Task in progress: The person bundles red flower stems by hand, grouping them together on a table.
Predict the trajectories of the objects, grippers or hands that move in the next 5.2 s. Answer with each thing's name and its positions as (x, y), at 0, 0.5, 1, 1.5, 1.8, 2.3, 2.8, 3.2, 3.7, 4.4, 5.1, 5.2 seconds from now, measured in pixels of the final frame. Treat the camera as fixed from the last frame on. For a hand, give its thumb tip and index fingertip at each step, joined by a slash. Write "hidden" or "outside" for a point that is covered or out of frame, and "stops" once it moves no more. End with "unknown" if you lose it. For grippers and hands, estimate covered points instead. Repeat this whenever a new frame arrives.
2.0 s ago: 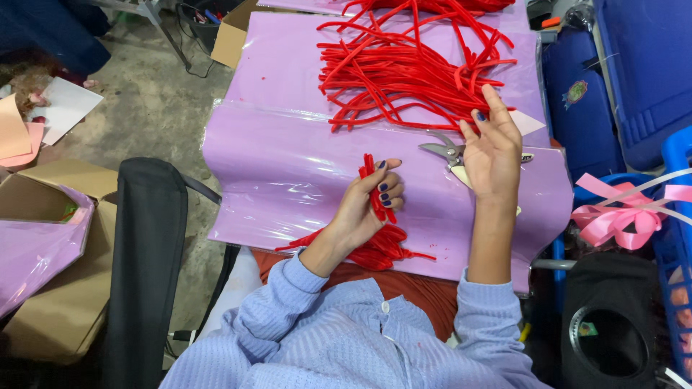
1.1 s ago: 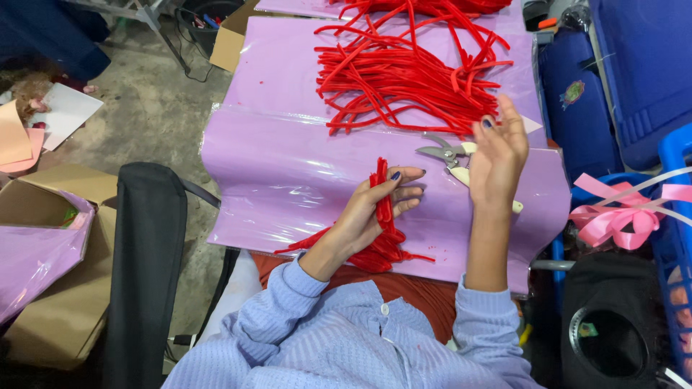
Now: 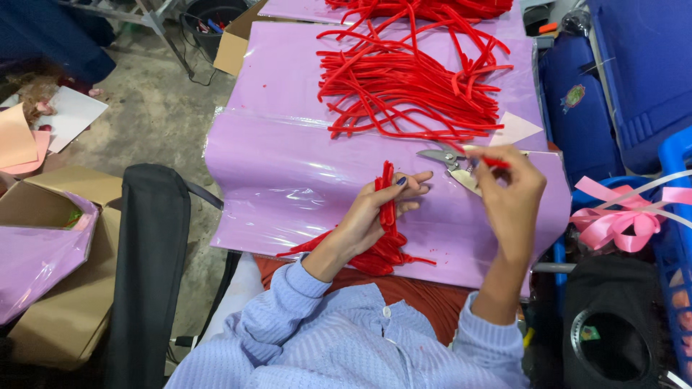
bunch of short red pipe cleaners: (387, 199) (391, 203) (388, 193) (392, 190) (398, 197) (389, 199) (387, 197) (387, 198) (393, 200) (398, 201) (362, 182) (350, 176)
long red pipe cleaner: (438, 140) (415, 217) (422, 249) (407, 278) (418, 290) (430, 274) (409, 285) (412, 281) (424, 269) (412, 274) (409, 209) (400, 200)
left hand: (404, 181)/(420, 187) (409, 182)/(431, 177) (405, 182)/(421, 169) (415, 185)/(425, 190) (424, 189)/(415, 201) (413, 180)/(407, 196) (412, 184)/(415, 186) (412, 185)/(418, 185) (421, 197)/(429, 188) (418, 191)/(433, 182) (371, 156)/(379, 154) (352, 146)/(361, 146)
right hand: (476, 167)/(468, 153) (430, 293)/(423, 293) (442, 372)/(441, 359) (470, 353)/(438, 346) (483, 309)/(460, 297) (445, 238)/(441, 225) (433, 221)/(435, 208) (432, 222)/(434, 206) (430, 221)/(434, 211) (434, 209)/(440, 204) (421, 223)/(420, 202) (423, 230)/(417, 213)

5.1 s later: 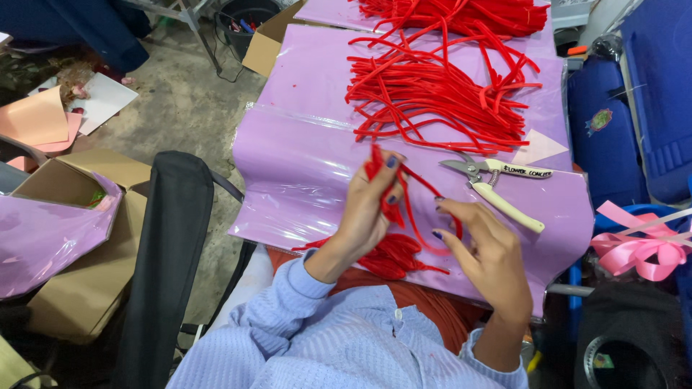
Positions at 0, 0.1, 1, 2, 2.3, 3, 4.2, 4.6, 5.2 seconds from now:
bunch of short red pipe cleaners: (382, 186) (371, 179) (370, 182) (374, 207) (373, 208) (413, 203) (412, 203) (412, 202) (403, 194)
long red pipe cleaner: (427, 216) (419, 206) (425, 190) (437, 208) (433, 206) (408, 169) (426, 171) (420, 168) (401, 164)
short folded red pipe cleaner: hidden hidden hidden hidden hidden hidden (480, 231) (471, 232) (454, 214)
left hand: (394, 161)/(402, 160) (376, 150)/(384, 150) (367, 149)/(372, 155) (370, 168)/(377, 176) (367, 167)/(375, 175) (444, 199)/(445, 207) (448, 206)/(440, 214) (451, 207)/(451, 197) (444, 196)/(441, 186)
right hand: (439, 230)/(440, 209) (441, 237)/(436, 220) (458, 209)/(472, 210) (473, 214)/(483, 212) (468, 212)/(476, 214) (440, 229)/(443, 237) (497, 232)/(497, 228) (486, 230)/(485, 230) (446, 218)/(461, 180)

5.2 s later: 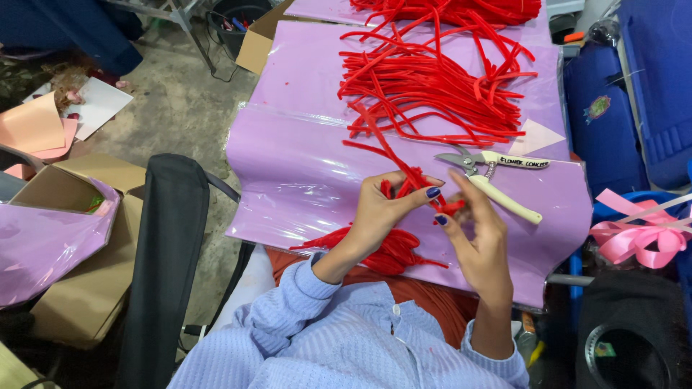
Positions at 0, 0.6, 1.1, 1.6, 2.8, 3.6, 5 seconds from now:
bunch of short red pipe cleaners: (398, 189) (376, 180) (395, 200) (400, 204) (412, 199) (413, 196) (422, 229)
long red pipe cleaner: (395, 159) (376, 149) (391, 160) (391, 164) (423, 165) (420, 170) (449, 201)
short folded red pipe cleaner: (450, 207) (417, 215) (426, 227) (433, 220) (427, 238) (435, 247) hidden
short folded red pipe cleaner: hidden hidden hidden (410, 235) (475, 232) (433, 225) hidden
left hand: (439, 190)/(436, 180) (404, 170)/(402, 175) (408, 168)/(417, 173) (403, 169)/(413, 173) (436, 199)/(428, 208) (439, 195)/(432, 204) (444, 257)/(447, 243)
right hand: (442, 212)/(456, 173) (418, 239)/(440, 262) (403, 227)/(395, 225) (418, 253)/(414, 259) (499, 231)/(505, 241) (444, 211)/(443, 212) (457, 226)/(451, 212)

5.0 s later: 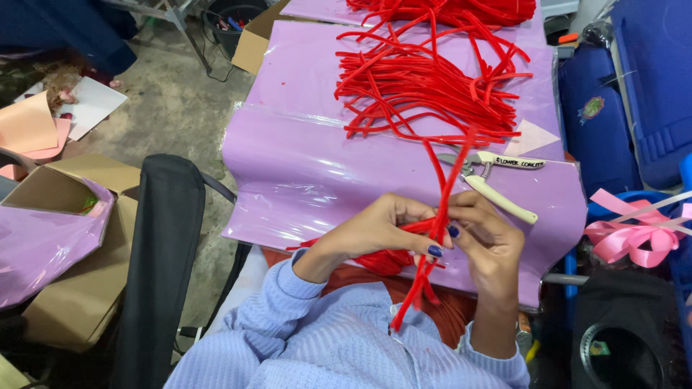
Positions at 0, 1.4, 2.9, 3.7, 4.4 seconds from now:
bunch of short red pipe cleaners: (419, 228) (443, 213) (417, 182) stops
long red pipe cleaner: (446, 200) (448, 192) (419, 164) stops
short folded red pipe cleaner: hidden (471, 203) (489, 215) (492, 207) (477, 205)
left hand: (441, 256)/(444, 241) (445, 217)/(445, 225) (424, 188)/(419, 206) (426, 191)/(428, 199) (423, 189)/(430, 194)
right hand: (454, 225)/(447, 210) (485, 203)/(495, 203) (484, 220)/(482, 212) (495, 215)/(490, 207) (492, 205)/(487, 192)

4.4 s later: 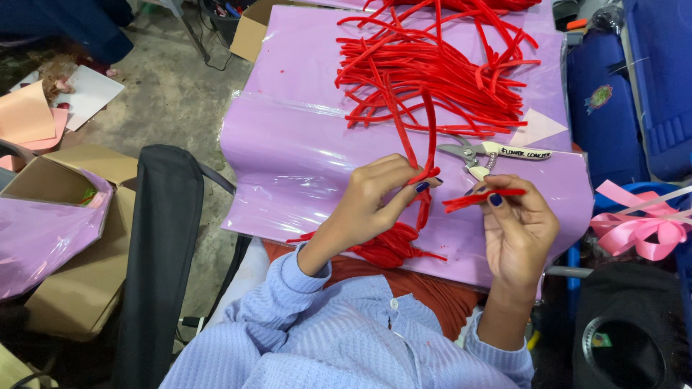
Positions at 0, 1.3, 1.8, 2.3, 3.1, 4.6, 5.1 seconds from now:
bunch of short red pipe cleaners: (422, 177) (437, 196) (430, 181) (415, 170) (403, 163) (424, 167) hidden
long red pipe cleaner: (422, 160) (439, 175) (432, 165) (429, 163) (425, 162) (429, 152) (459, 210)
short folded red pipe cleaner: (482, 198) (463, 200) (431, 211) (426, 210) hidden hidden hidden
left hand: (427, 182)/(434, 186) (436, 198)/(447, 193) (426, 188)/(437, 178) (424, 171)/(437, 171) (421, 170)/(437, 161) (437, 177)/(436, 199) (448, 240)/(447, 251)
right hand: (497, 197)/(493, 184) (477, 191)/(496, 177) (444, 202)/(454, 187) (433, 202)/(441, 190) (418, 211)/(423, 201) (429, 208)/(423, 207) (447, 201)/(444, 207)

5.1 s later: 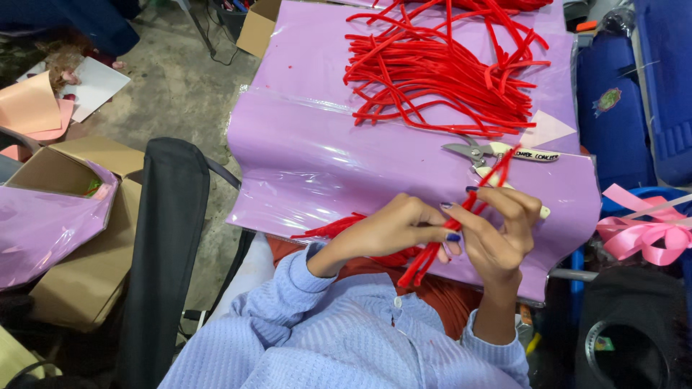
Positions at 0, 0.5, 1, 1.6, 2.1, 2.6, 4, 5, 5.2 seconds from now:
long red pipe cleaner: (465, 211) (443, 162) (464, 169) (457, 174) (451, 175) (445, 166) (449, 173) (444, 173) (440, 168)
short folded red pipe cleaner: hidden (544, 218) (495, 208) (461, 215) (439, 227) (449, 220) (454, 191) (442, 204) (439, 200)
left hand: (453, 241)/(452, 252) (445, 208)/(462, 178) (453, 228)/(477, 185) (453, 224)/(472, 189) (423, 216)/(456, 193) (430, 218)/(453, 182) (449, 219)/(460, 170) (457, 217)/(466, 154) (455, 213)/(460, 148)
right hand: (454, 201)/(450, 208) (524, 206)/(538, 206) (475, 204)/(486, 196) (472, 217)/(479, 189) (440, 213)/(455, 194) (450, 223)/(462, 207) (450, 196)/(458, 194) (449, 212)/(450, 199) (445, 215)/(447, 202)

